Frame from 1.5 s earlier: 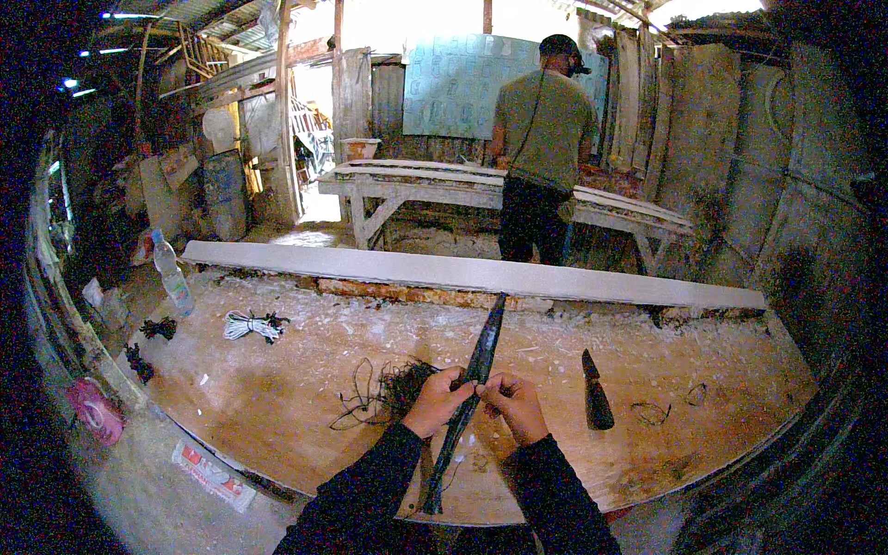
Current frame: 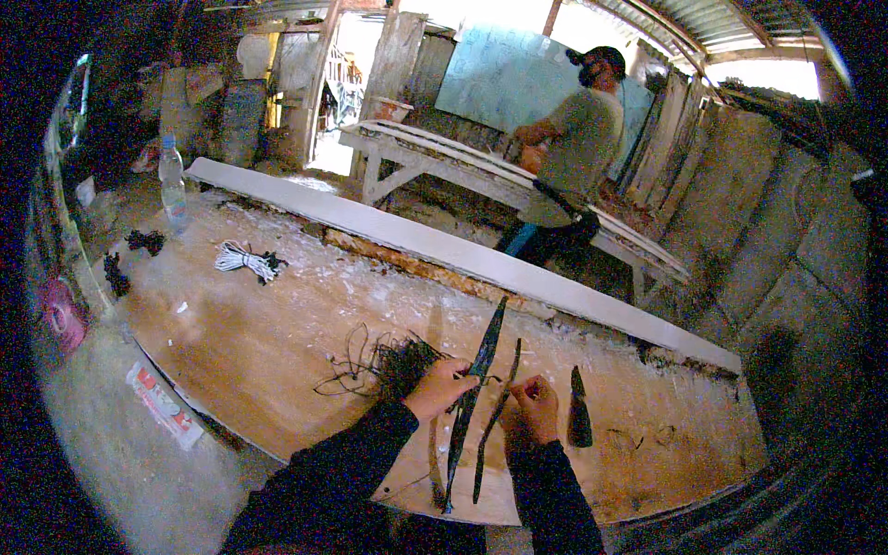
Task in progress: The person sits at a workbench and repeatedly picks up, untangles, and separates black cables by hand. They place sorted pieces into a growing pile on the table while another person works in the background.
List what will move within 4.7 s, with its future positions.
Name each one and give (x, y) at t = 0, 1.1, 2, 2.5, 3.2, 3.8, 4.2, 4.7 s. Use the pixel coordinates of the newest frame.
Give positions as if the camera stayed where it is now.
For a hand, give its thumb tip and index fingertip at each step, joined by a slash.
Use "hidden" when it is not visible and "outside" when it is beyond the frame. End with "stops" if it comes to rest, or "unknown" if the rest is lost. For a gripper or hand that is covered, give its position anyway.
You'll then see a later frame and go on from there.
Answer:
black cable strip: (473, 388) (486, 401) (487, 401) (490, 401) (469, 401) (470, 381) (469, 367) (438, 344)
black cable strip: hidden hidden hidden hidden (534, 404) (677, 425) (641, 396) (664, 399)
left hand: (477, 381)/(472, 382) (488, 398)/(480, 393) (489, 399)/(487, 392) (490, 397)/(491, 396) (470, 375)/(469, 374) (471, 371)/(464, 373) (465, 356)/(458, 361) (426, 323)/(420, 328)
right hand: (513, 385)/(518, 389) (499, 400)/(503, 401) (496, 401)/(498, 400) (499, 399)/(501, 399) (518, 411)/(517, 410) (666, 430)/(656, 437) (668, 402)/(663, 406) (669, 408)/(665, 409)

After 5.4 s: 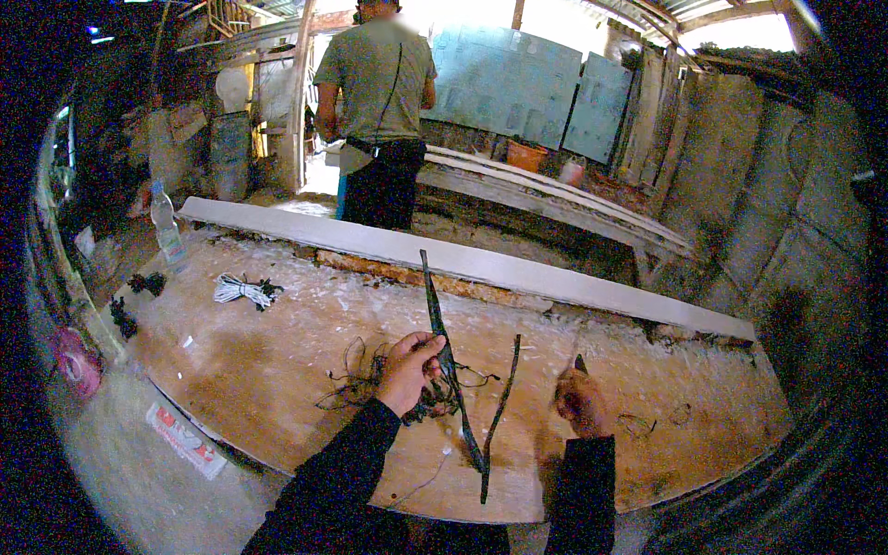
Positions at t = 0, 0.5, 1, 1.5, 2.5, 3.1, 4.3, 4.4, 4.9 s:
black cable strip: (448, 365) (473, 380) (489, 408) (492, 408) (493, 405) (492, 387) (428, 355) (446, 360) (472, 384)
black cable strip: (565, 382) (501, 429) stops
black cable strip: hidden hidden hidden hidden hidden (527, 389) (521, 391) (514, 395) (506, 423)
left hand: (442, 342)/(438, 343) (470, 372)/(468, 369) (490, 400)/(485, 396) (493, 402)/(485, 400) (492, 397)/(489, 400) (476, 381)/(484, 380) (430, 339)/(433, 339) (449, 353)/(450, 352) (474, 384)/(472, 384)
right hand: (567, 379)/(566, 384) (527, 384)/(528, 375) (496, 402)/(497, 401) (499, 402)/(501, 403) (499, 400)/(501, 402) (527, 389)/(530, 388) (529, 384)/(529, 389) (525, 384)/(525, 388) (562, 359)/(536, 363)

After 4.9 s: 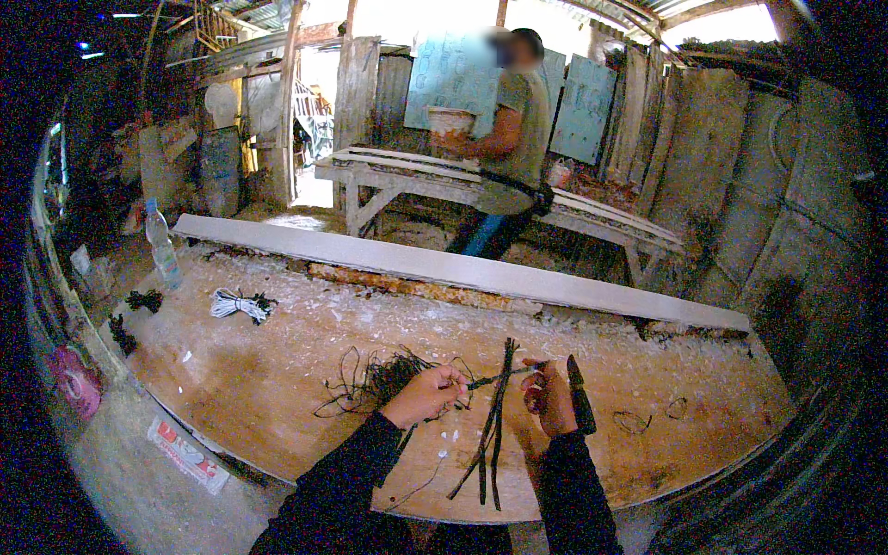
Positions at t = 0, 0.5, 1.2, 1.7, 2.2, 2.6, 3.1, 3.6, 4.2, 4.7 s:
black cable strip: (465, 387) (475, 383) (489, 375) (499, 363) (509, 364) (514, 328) (428, 338) (445, 338) (442, 347) (435, 342)
left hand: (466, 387)/(465, 388) (464, 388)/(464, 388) (457, 385)/(462, 381) (439, 366)/(439, 358) (426, 369)/(433, 363) (437, 368)/(433, 361) (454, 369)/(448, 373) (453, 372)/(443, 375) (455, 373)/(449, 374) (447, 363)/(447, 368)
right hand: (552, 360)/(527, 364) (546, 367)/(543, 370) (598, 361)/(590, 361) (614, 363)/(605, 360) (613, 361)/(609, 356) (613, 361)/(609, 351) (472, 369)/(476, 369) (477, 374)/(477, 374) (464, 378)/(466, 380) (466, 377)/(465, 378)

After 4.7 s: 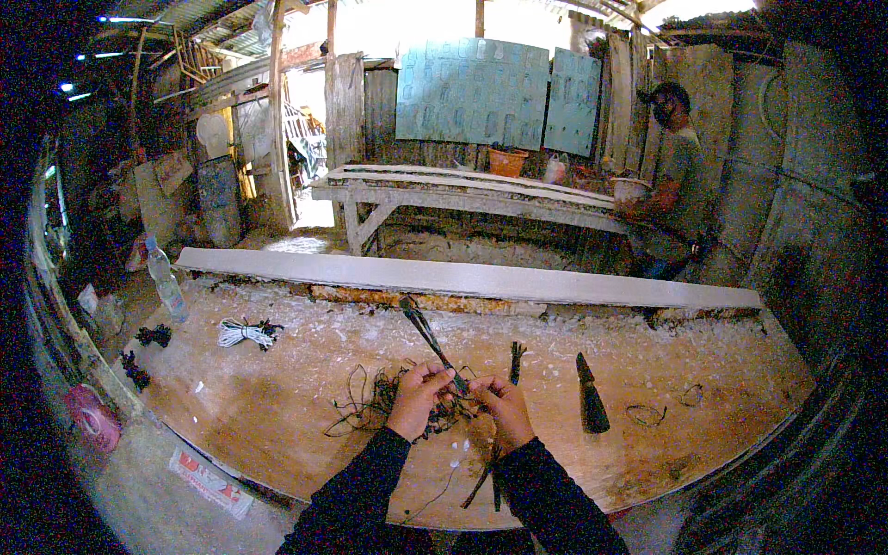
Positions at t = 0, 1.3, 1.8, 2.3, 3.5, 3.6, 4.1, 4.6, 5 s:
black cable strip: (438, 354) (443, 357) (441, 355) (436, 352) (442, 356) (448, 359) (460, 354) (472, 361) (485, 374)
left hand: (452, 374)/(453, 379) (458, 378)/(456, 379) (457, 376)/(455, 382) (448, 372)/(451, 373) (453, 379)/(457, 380) (457, 382)/(458, 381) (466, 385)/(466, 387) stops
right hand: (472, 386)/(471, 388) (470, 389)/(470, 388) (464, 396)/(467, 390) (455, 405)/(457, 387) (474, 390)/(463, 385) (477, 388)/(471, 386) (475, 389)/(478, 387) (473, 407)/(467, 392) (473, 400)/(469, 388)

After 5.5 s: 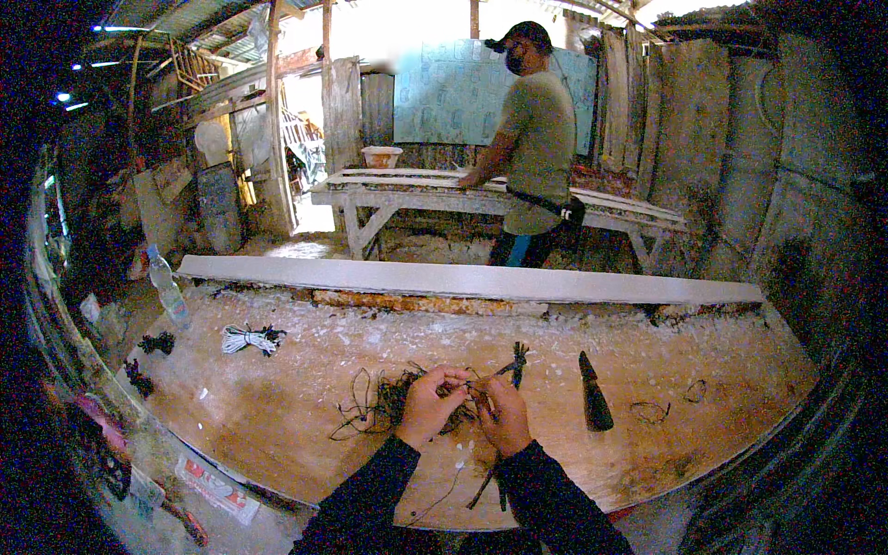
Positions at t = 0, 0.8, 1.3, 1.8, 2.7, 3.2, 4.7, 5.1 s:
black cable strip: (493, 376) (483, 387) (496, 377) (481, 392) (476, 384) (489, 382) (522, 396) (518, 375)
left hand: (464, 392)/(465, 377) (468, 393)/(475, 381) (473, 394)/(468, 369) (473, 397)/(473, 378) (473, 387)/(454, 356) (477, 387)/(472, 363) (512, 387)/(509, 380) (506, 377)/(502, 367)
right hand: (483, 401)/(477, 388) (482, 383)/(485, 383) (477, 388)/(483, 388) (484, 384)/(484, 384) (481, 386)/(480, 381) (490, 386)/(491, 382) (541, 395)/(532, 390) (531, 380)/(526, 370)

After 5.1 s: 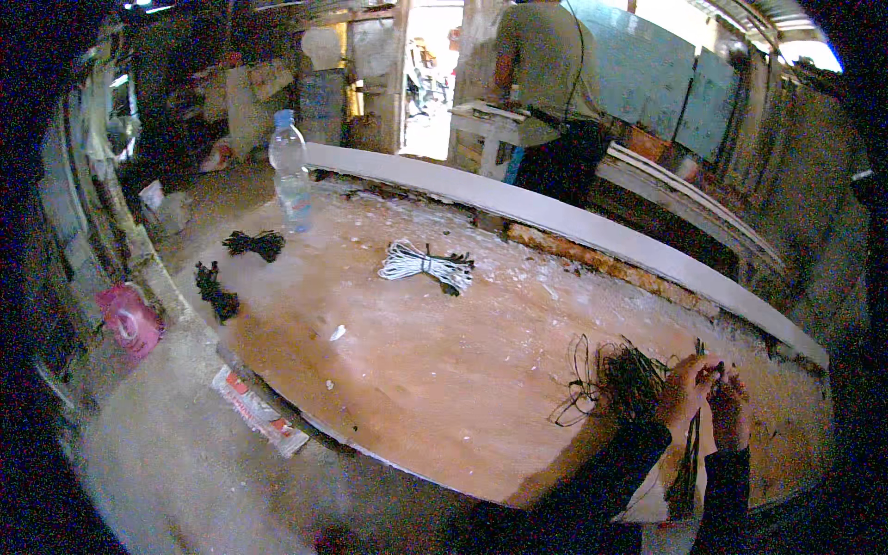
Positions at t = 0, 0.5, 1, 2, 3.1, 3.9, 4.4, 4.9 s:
black cable strip: (720, 375) (692, 376) (689, 385) (697, 405) (692, 390) (695, 398) (691, 391) (717, 484)
left hand: (713, 374)/(713, 363) (695, 382)/(692, 369) (689, 391)/(689, 379) (697, 401)/(694, 404) (689, 395)/(687, 388) (686, 391)/(684, 386) (689, 384)/(685, 383) (699, 495)/(690, 492)
right hand: (726, 381)/(723, 371) (697, 383)/(703, 377) (692, 389)/(690, 381) (707, 402)/(703, 398) (700, 391)/(705, 387) (708, 398)/(712, 397) (693, 397)/(696, 389) (698, 509)/(704, 503)

